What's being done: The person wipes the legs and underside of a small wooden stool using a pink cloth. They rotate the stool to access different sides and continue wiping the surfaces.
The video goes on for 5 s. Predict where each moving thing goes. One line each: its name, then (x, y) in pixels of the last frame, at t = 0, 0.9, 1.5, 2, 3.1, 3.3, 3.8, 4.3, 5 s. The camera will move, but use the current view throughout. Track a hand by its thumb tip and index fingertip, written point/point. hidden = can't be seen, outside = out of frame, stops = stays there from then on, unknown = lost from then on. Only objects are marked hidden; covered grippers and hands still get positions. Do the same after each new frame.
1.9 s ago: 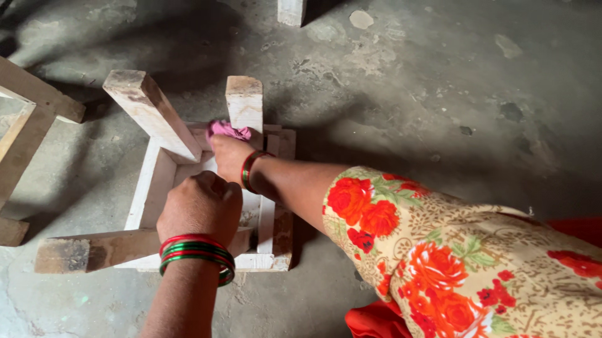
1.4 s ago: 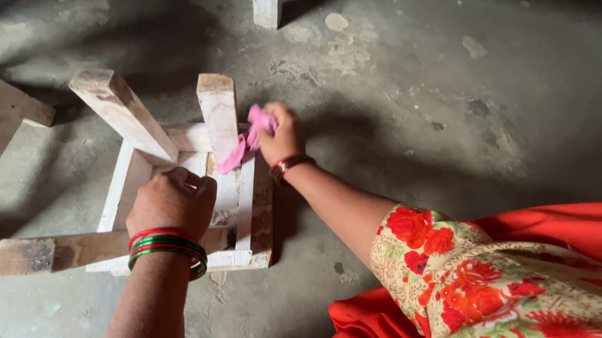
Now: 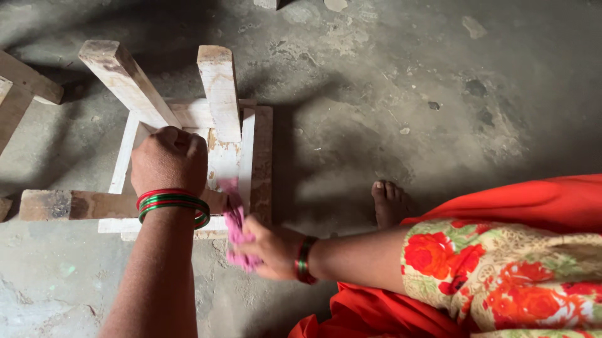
small white wooden stool: (188, 169) (185, 166) (197, 164) stops
pink cloth: (239, 233) (223, 160) (252, 75) (315, 45) (247, 80) (239, 58) (198, 87) (231, 163) (245, 171)
left hand: (191, 138)/(189, 142) (182, 142)/(180, 147) (238, 115)/(213, 103) (263, 98)/(261, 106) (215, 63)/(226, 63) (161, 61)/(167, 66) (162, 47)/(204, 30) (204, 159)/(176, 151) (196, 151)/(186, 157)
right hand: (247, 255)/(232, 242) (226, 189)/(215, 178) (262, 54)/(263, 49) outside (254, 75)/(240, 49) (249, 60)/(230, 35) (209, 78)/(202, 47) (236, 197)/(228, 178) (254, 166)/(251, 164)

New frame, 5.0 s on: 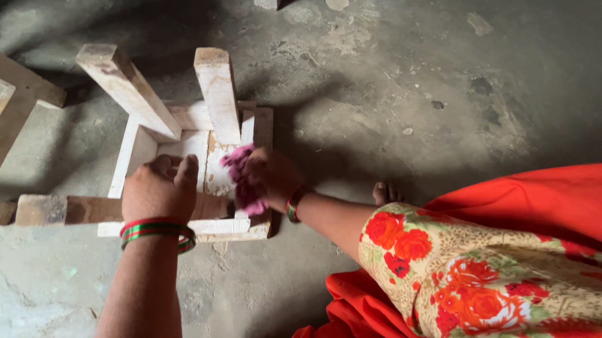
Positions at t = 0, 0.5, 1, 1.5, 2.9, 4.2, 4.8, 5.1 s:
small white wooden stool: (190, 169) (189, 166) (200, 149) (200, 148) (197, 149) (182, 168) (184, 157) (180, 160)
pink cloth: (243, 177) (234, 183) (246, 115) (253, 118) (270, 161) (262, 252) (225, 138) (234, 162)
left hand: (192, 158)/(182, 164) (223, 184)/(206, 175) (207, 174)/(207, 172) (209, 176)/(209, 174) (224, 168)/(212, 173) (206, 162)/(198, 170) (212, 165)/(203, 171) (215, 169)/(205, 175)
right hand: (252, 172)/(249, 169) (234, 200)/(235, 184) (252, 115)/(252, 103) (264, 112)/(263, 104) (271, 172)/(275, 161) (266, 247)/(266, 236) (231, 145)/(228, 135) (251, 169)/(249, 168)

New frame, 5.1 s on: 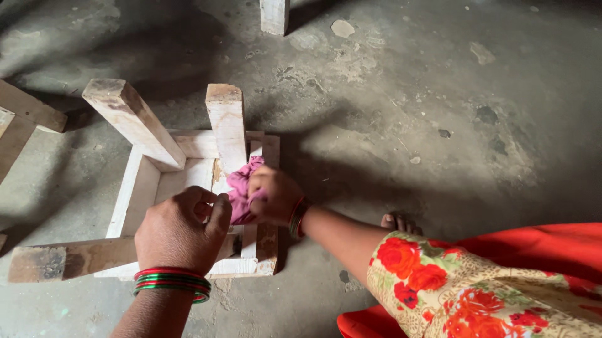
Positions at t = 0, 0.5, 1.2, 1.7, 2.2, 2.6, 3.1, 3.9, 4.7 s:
small white wooden stool: (193, 197) (195, 199) (196, 210) (180, 219) (181, 214) (176, 205) (177, 211) (181, 197) (173, 208)
pink cloth: (242, 188) (227, 101) (238, 133) (250, 158) (246, 188) (268, 179) (310, 123) (267, 213) (250, 177)
left hand: (226, 202)/(215, 207) (243, 219)/(225, 215) (159, 252)/(155, 242) (164, 235)/(144, 217) (242, 145)/(231, 130) (233, 139)/(234, 141) (228, 138)/(225, 131) (238, 148)/(227, 125) (229, 148)/(225, 136)
right hand: (259, 196)/(257, 194) (194, 61)/(201, 82) (210, 122)/(224, 117) (255, 124)/(262, 123) (249, 162)/(247, 166) (272, 164)/(261, 163) (314, 118)/(312, 108) (274, 214)/(273, 203) (254, 185)/(247, 166)

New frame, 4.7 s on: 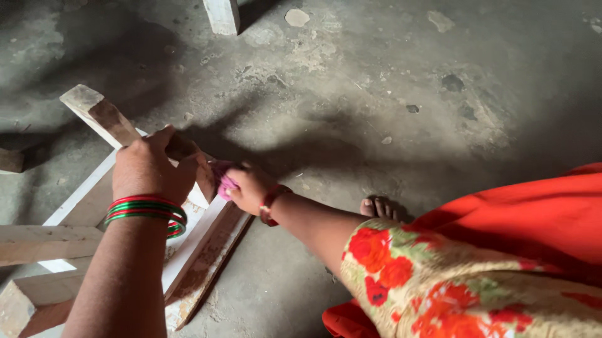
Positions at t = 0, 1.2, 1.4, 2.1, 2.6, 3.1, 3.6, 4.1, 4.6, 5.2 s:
small white wooden stool: (141, 225) (136, 222) (135, 220) (141, 221) (138, 221) (139, 223) (138, 223) (139, 224) (157, 209) (161, 211)
pink cloth: (225, 180) (225, 201) (239, 155) (250, 175) (250, 197) (246, 213) (239, 232) (261, 198) (253, 231) (254, 189)
left hand: (190, 154)/(185, 142) (193, 149)/(180, 128) (190, 147)/(184, 137) (197, 149)/(179, 122) (204, 153)/(192, 144) (206, 151)/(187, 125) (210, 152)/(193, 143) (204, 158)/(185, 142) (232, 179)/(205, 166) (226, 167)/(225, 172)
right hand: (230, 187)/(220, 169) (231, 222)/(225, 208) (233, 177)/(225, 159) (261, 185)/(260, 171) (260, 196)/(256, 190) (258, 217)/(252, 209) (253, 225)/(245, 218) (272, 187)/(263, 179) (261, 220)/(250, 209) (247, 199)/(238, 186)

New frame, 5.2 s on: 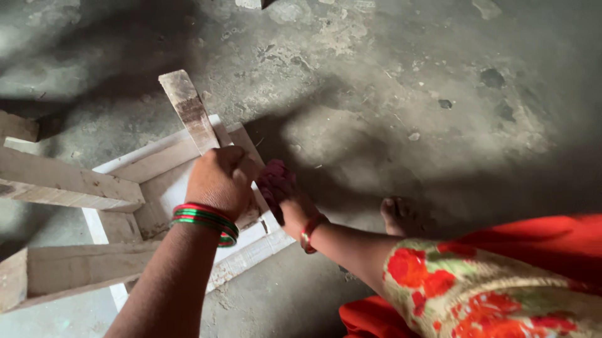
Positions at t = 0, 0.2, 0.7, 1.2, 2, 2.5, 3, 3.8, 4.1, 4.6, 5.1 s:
small white wooden stool: (183, 207) (185, 210) (190, 191) (186, 189) (185, 218) (190, 204) (189, 211) (185, 215) (193, 213) (187, 211) (186, 214)
pink cloth: (275, 183) (272, 177) (232, 114) (244, 120) (274, 191) (247, 126) (266, 162) (274, 170) (219, 113) (235, 148) (264, 199)
left hand: (250, 163)/(248, 167) (253, 174)/(248, 177) (250, 156)/(250, 170) (254, 155)/(254, 172) (238, 155)/(240, 160) (242, 155)/(247, 160) (237, 150)/(240, 156) (214, 157)/(236, 160) (223, 161)/(242, 162) (220, 162)/(238, 159) (208, 157)/(226, 152)
right hand: (267, 193)/(259, 179) (267, 194)/(262, 179) (237, 121)/(230, 96) (242, 152)/(228, 137) (284, 214)/(263, 199) (245, 143)/(233, 128) (260, 188)/(262, 185) (273, 168)/(269, 177) (219, 123)/(224, 123) (229, 170)/(237, 163) (258, 212)/(253, 195)

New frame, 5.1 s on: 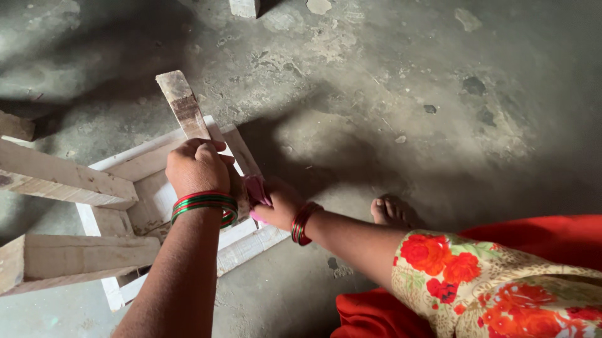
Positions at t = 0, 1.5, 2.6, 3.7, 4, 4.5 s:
pink cloth: (257, 195) (237, 151) (286, 81) (253, 135) (217, 103) (237, 149)
left hand: (203, 151)/(221, 147) (216, 153)/(228, 148) (210, 146)/(216, 145) (227, 156)/(215, 126) (220, 165)/(202, 127) (211, 161)/(203, 128)
right hand: (251, 208)/(246, 191) (241, 175)/(235, 155) (289, 53)/(285, 54) (251, 117)/(246, 114) (221, 119)/(221, 121) (242, 161)/(231, 153)

